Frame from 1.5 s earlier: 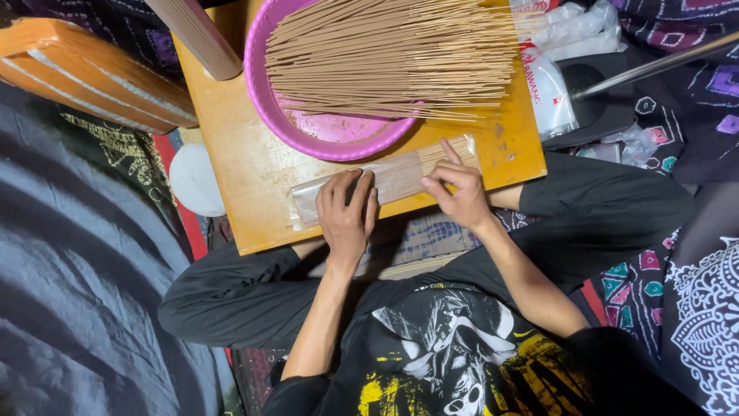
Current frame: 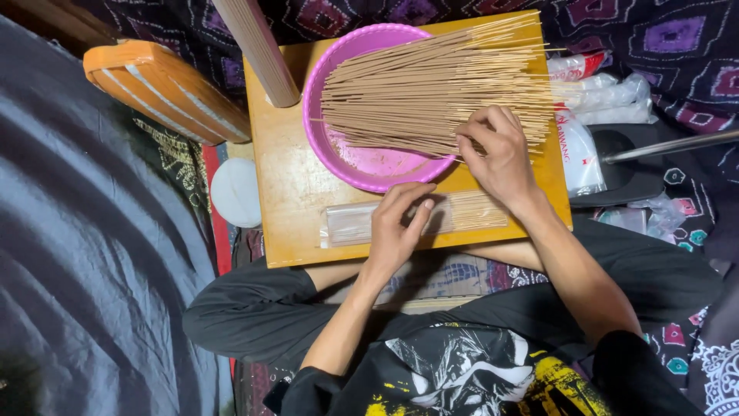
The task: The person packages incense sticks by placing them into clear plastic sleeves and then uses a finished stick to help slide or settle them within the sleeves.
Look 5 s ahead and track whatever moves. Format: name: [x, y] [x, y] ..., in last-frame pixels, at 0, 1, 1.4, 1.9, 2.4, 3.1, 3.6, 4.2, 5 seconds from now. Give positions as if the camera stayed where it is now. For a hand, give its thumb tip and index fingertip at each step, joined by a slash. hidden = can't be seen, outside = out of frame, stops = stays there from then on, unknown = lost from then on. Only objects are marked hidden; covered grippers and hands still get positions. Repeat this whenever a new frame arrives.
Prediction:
single incense stick: hidden [409, 147] [420, 106] [436, 112] [424, 110] [428, 143] [460, 60] [429, 98] [437, 94]
left hand: [430, 203]/[434, 186] [359, 96]/[358, 101] [424, 102]/[420, 98] [446, 128]/[440, 126] [419, 78]/[416, 76] [412, 76]/[407, 71] [430, 111]/[421, 85] [439, 107]/[433, 100] [456, 173]/[454, 157]
right hand: [458, 137]/[457, 137] [473, 198]/[467, 197] [461, 186]/[454, 184] [462, 194]/[456, 192] [458, 197]/[459, 186] [450, 208]/[443, 204] [463, 178]/[466, 168] [452, 195]/[452, 184] [446, 183]/[449, 170]

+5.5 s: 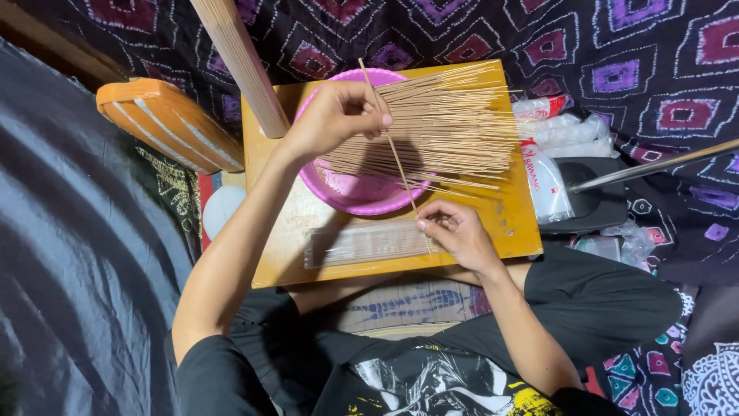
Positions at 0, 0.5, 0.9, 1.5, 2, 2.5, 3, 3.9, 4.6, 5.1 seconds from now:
single incense stick: [396, 156] [398, 140] [422, 149] [434, 170] [448, 169] [430, 168] [439, 164] [412, 169] [388, 138] [395, 143]
left hand: [387, 121]/[382, 116] [410, 175]/[406, 170] [414, 211]/[409, 203] [366, 192]/[367, 191] [390, 187]/[385, 184] [349, 185]/[347, 184] [385, 199]/[384, 199] [399, 221]/[410, 223] [401, 181]/[412, 182] [388, 100]/[403, 100]
right hand: [418, 230]/[415, 221] [418, 218]/[415, 214] [411, 193]/[412, 175] [444, 167]/[443, 161] [433, 179]/[435, 168] [497, 160]/[498, 150] [407, 188]/[404, 179] [422, 133]/[423, 132] [409, 210]/[405, 211] [405, 232]/[406, 227]

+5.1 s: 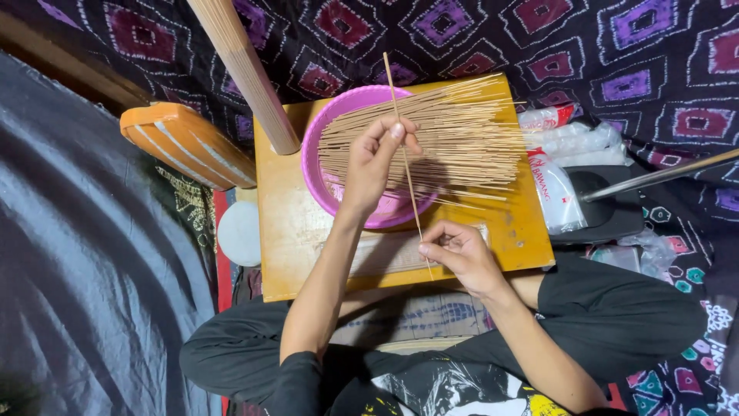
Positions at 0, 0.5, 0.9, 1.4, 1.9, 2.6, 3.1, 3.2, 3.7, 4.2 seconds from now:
single incense stick: [408, 166] [407, 174] [417, 148] [402, 141] [388, 165] [405, 191] [362, 191] [367, 191] [401, 191] [377, 199]
left hand: [401, 127]/[415, 127] [385, 109]/[398, 105] [446, 211]/[441, 206] [439, 208]/[434, 206] [436, 209]/[431, 204] [342, 153]/[341, 157] [425, 201]/[421, 193] [417, 198]/[414, 191] [293, 177]/[299, 180] [423, 203]/[420, 198]
right hand: [419, 251]/[419, 246] [432, 250]/[426, 247] [441, 218]/[437, 215] [439, 218]/[435, 213] [442, 221]/[438, 216] [459, 218]/[451, 212] [430, 205]/[424, 201] [433, 204]/[425, 199] [494, 188]/[489, 184] [432, 206]/[427, 203]

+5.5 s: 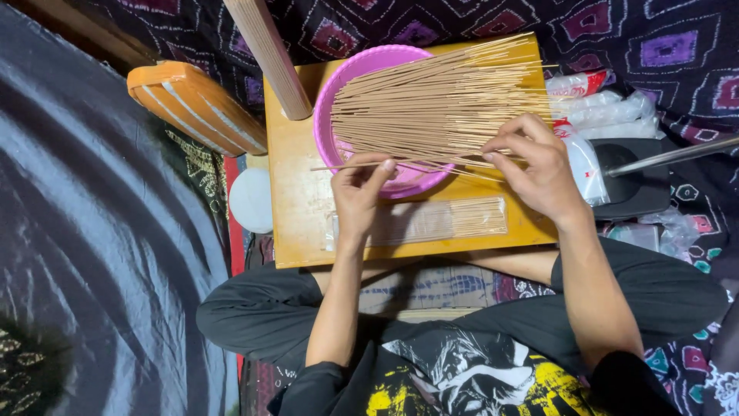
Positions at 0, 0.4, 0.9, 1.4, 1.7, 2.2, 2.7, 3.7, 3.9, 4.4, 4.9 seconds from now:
single incense stick: [416, 161] [435, 89] [477, 156] [471, 166] [495, 167] [493, 161] [432, 143] [424, 174] [392, 178] [459, 190] [554, 188]
clear plastic sleeve of incense sticks: [416, 222] [416, 222] [416, 222] [416, 222] [416, 222] [416, 222] [416, 222] [416, 222] [416, 222] [416, 222] [399, 204]
left hand: [393, 162]/[388, 155] [377, 173]/[363, 165] [415, 204]/[422, 200] [396, 202]/[400, 199] [426, 196]/[426, 191] [419, 199]/[422, 195] [429, 199]/[438, 195] [356, 146]/[359, 140] [441, 196]/[441, 186] [378, 188]/[378, 182] [465, 207]/[459, 196]
right hand: [490, 156]/[485, 153] [466, 189]/[465, 176] [455, 172]/[454, 163] [523, 144]/[521, 135] [437, 193]/[437, 181] [476, 173]/[477, 161] [542, 122]/[524, 123] [486, 211]/[486, 206] [471, 210]/[468, 203] [553, 200]/[547, 190] [657, 199]/[650, 188]

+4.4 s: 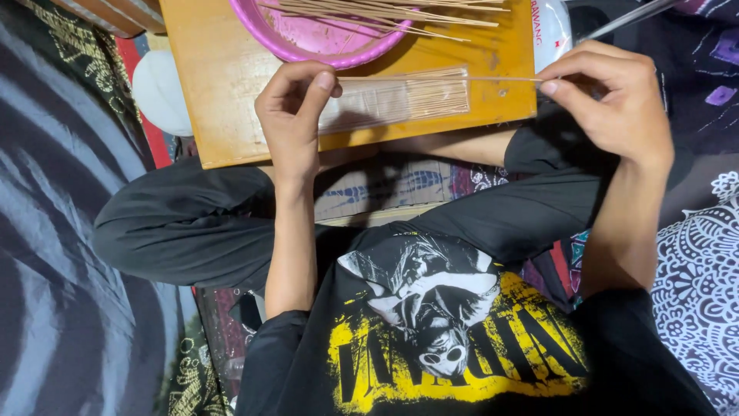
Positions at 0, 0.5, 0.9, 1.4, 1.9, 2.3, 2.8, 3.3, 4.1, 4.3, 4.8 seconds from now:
single incense stick: [439, 79] [540, 74] [525, 75] [518, 67] [507, 80] [482, 88] [465, 86] [484, 81] [483, 89] [477, 88] [448, 95]
clear plastic sleeve of incense sticks: [367, 101] [359, 103] [359, 103] [358, 102] [353, 103] [376, 108] [391, 109] [387, 109] stops
left hand: [330, 79]/[329, 71] [439, 103]/[433, 90] [434, 93]/[427, 87] [432, 93]/[426, 86] [424, 97]/[420, 90] [439, 111]/[437, 98] [406, 114]/[399, 93] [403, 117]/[396, 93] [406, 119]/[399, 95] stops
right hand: [551, 88]/[545, 75] [655, 83]/[650, 69] [632, 85]/[629, 73] [610, 86]/[605, 75] [617, 95]/[613, 86] [576, 95]/[573, 84] [556, 82]/[554, 72] [571, 73]/[585, 51] [582, 69]/[597, 60] [575, 65]/[584, 58] [544, 71]/[543, 65]

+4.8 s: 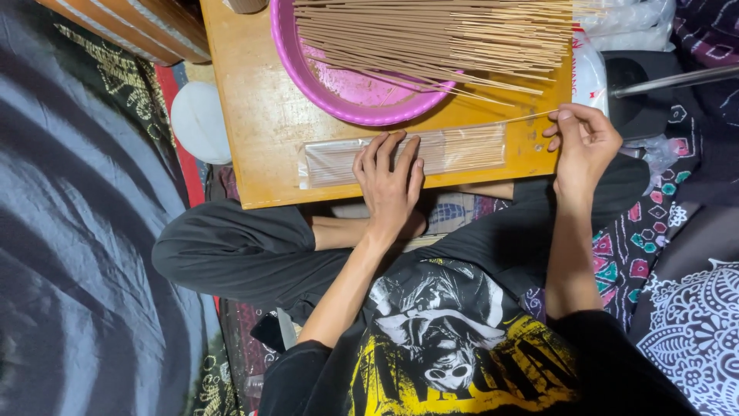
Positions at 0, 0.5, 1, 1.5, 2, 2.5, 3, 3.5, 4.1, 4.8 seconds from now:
single incense stick: [464, 128] [420, 133] hidden hidden hidden hidden hidden hidden hidden hidden
left hand: [420, 159]/[415, 137] [421, 158]/[418, 138] [357, 161]/[349, 142] [353, 163]/[350, 150] [362, 166]/[359, 144] [367, 171]/[363, 145] [403, 189]/[387, 144] [408, 189]/[389, 144] [399, 184]/[391, 152] [399, 184]/[392, 152]
right hand: [563, 114]/[563, 107] [523, 128]/[516, 121] [526, 131]/[524, 118] [493, 135]/[491, 127] [421, 158]/[421, 142] [426, 165]/[425, 144] [385, 189]/[386, 152] [473, 161]/[479, 140] [413, 171]/[415, 152] [505, 142]/[495, 167]

